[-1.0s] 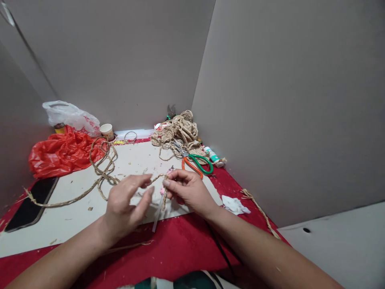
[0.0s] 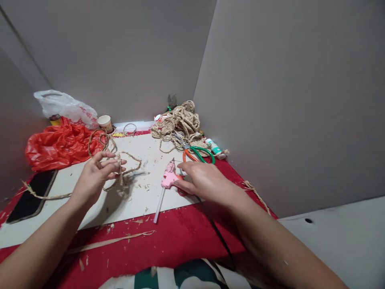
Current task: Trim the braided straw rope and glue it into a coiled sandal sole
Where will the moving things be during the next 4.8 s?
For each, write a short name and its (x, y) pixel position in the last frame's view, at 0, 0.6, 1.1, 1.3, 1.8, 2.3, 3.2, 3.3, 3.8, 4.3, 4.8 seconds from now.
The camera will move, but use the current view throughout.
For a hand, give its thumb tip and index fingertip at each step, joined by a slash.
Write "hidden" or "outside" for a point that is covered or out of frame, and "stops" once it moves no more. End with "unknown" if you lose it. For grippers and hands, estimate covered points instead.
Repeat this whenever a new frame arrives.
braided straw rope: (121, 163) (122, 183) (129, 184) (129, 184) (128, 183) (130, 184) (129, 186) (129, 186) (129, 185) (118, 177) (93, 162)
pink hot glue gun: (171, 177) (199, 154) (159, 190) (159, 196) (159, 198) (158, 198) (160, 200) (161, 202) (161, 203) (161, 197) (168, 181)
left hand: (124, 162)/(115, 157) (120, 186)/(120, 179) (127, 188)/(130, 184) (128, 187)/(129, 183) (128, 184)/(129, 182) (131, 187)/(131, 184) (131, 187)/(131, 187) (131, 188)/(131, 187) (131, 187)/(131, 187) (119, 181)/(117, 177) (96, 171)/(94, 165)
right hand: (176, 179)/(178, 173) (192, 162)/(188, 155) (148, 201)/(146, 196) (148, 206)/(156, 208) (147, 205)/(158, 208) (146, 205)/(157, 206) (148, 204)/(158, 208) (147, 206)/(158, 210) (147, 208)/(158, 212) (166, 200)/(166, 198) (172, 188)/(176, 187)

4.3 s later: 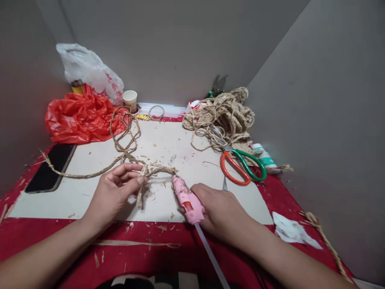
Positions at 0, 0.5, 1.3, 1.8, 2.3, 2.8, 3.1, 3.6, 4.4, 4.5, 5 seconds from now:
braided straw rope: (145, 171) (122, 151) (164, 143) (166, 135) (166, 139) (166, 139) (168, 142) (172, 156) (173, 150) (174, 152) (161, 132)
pink hot glue gun: (188, 201) (201, 188) (246, 218) stops
left hand: (147, 178)/(142, 170) (126, 165)/(122, 154) (158, 157)/(160, 140) (158, 147)/(162, 136) (162, 147)/(167, 138) (168, 148)/(169, 134) (169, 150)/(170, 140) (173, 149)/(176, 160) (171, 147)/(170, 154) (174, 149)/(172, 155) (160, 138)/(155, 137)
right hand: (195, 208)/(196, 206) (205, 196)/(211, 196) (177, 157)/(175, 150) (173, 145)/(174, 149) (166, 142)/(173, 144) (164, 144)/(175, 136) (168, 148)/(166, 130) (176, 155)/(175, 148) (172, 173)/(164, 140) (171, 168)/(162, 143) (234, 124)/(216, 137)

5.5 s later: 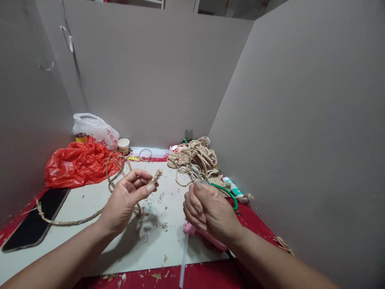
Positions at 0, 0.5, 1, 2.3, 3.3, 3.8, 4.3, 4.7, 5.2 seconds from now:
braided straw rope: (156, 178) (160, 189) (167, 194) (149, 178) (152, 185) (144, 178) (63, 144) (113, 153) (144, 173)
left hand: (155, 185)/(149, 180) (153, 195)/(154, 189) (156, 202)/(165, 202) (154, 186)/(151, 176) (158, 189)/(155, 179) (145, 175)/(142, 170) (54, 147)/(42, 141) (110, 152)/(103, 150) (145, 173)/(137, 169)
right hand: (193, 180)/(198, 207) (181, 187)/(177, 173) (176, 181)/(163, 190) (161, 194)/(160, 196) (165, 195)/(158, 195) (164, 196)/(158, 177) (171, 154)/(171, 155) (175, 122)/(172, 121) (199, 218)/(201, 209)

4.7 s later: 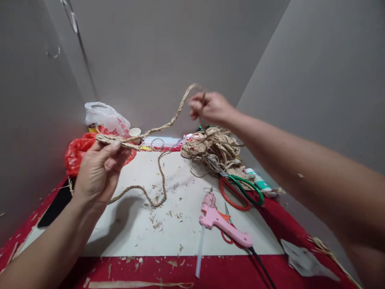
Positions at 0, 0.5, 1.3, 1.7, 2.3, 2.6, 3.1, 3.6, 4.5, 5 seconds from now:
braided straw rope: (125, 142) (158, 164) (169, 175) (170, 192) (170, 196) (171, 199) (172, 201) (171, 201) (170, 198) (167, 194)
pink hot glue gun: (221, 222) (221, 222) hidden hidden (203, 215) (202, 218) (201, 216) (202, 219) (202, 224) (202, 227)
left hand: (122, 141)/(114, 138) (160, 163)/(150, 159) (174, 177)/(164, 172) (173, 195)/(167, 192) (172, 198)/(168, 197) (172, 198)/(167, 197) (174, 200)/(168, 197) (173, 201)/(168, 200) (171, 199)/(166, 196) (168, 195)/(163, 193)
right hand: (192, 106)/(188, 105) (219, 212)/(221, 202) unknown

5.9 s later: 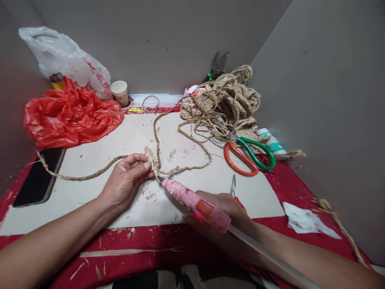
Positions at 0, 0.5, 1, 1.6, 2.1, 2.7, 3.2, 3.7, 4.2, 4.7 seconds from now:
braided straw rope: (153, 163) (150, 162) (143, 155) (141, 158) (145, 159) (146, 162) (147, 162) (145, 164) (145, 168) (148, 167)
pink hot glue gun: (196, 206) (196, 206) (186, 209) (186, 213) stops
left hand: (153, 163)/(148, 161) (152, 162)/(146, 160) (143, 155)/(137, 154) (140, 158)/(135, 157) (144, 159)/(137, 157) (147, 162)/(140, 158) (148, 162)/(141, 158) (147, 160)/(140, 158) (147, 159)/(139, 157) (150, 159)/(144, 160)
right hand: (183, 213)/(198, 220) (184, 215)/(198, 222) (200, 214)/(198, 214) (173, 179)/(161, 158) (166, 176)/(150, 163) (170, 183)/(151, 163) (162, 188)/(150, 165) (158, 187)/(149, 166) (150, 198)/(158, 178) (155, 185)/(159, 180)

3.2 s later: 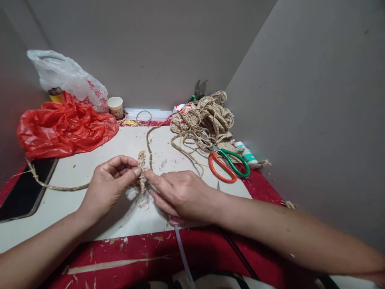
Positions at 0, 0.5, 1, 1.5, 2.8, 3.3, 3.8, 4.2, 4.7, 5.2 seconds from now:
braided straw rope: (143, 170) (140, 172) (141, 176) (143, 175) (145, 176) (157, 186) (159, 188) (159, 185) (157, 187) (154, 192)
left hand: (143, 170)/(137, 167) (143, 169)/(137, 166) (143, 167)/(135, 166) (145, 168)/(140, 168) (138, 163)/(137, 151) (147, 192)/(154, 182) (146, 190)/(154, 188) (146, 188)/(154, 186) (148, 191)/(155, 186) (151, 195)/(156, 192)
right hand: (156, 194)/(145, 173) (152, 193)/(144, 174) (145, 203)/(152, 185) (149, 191)/(153, 187) (158, 189)/(161, 189) (163, 192)/(167, 194) (167, 193)/(167, 196) (164, 192)/(161, 183) (163, 192)/(160, 187) (160, 200)/(162, 191)

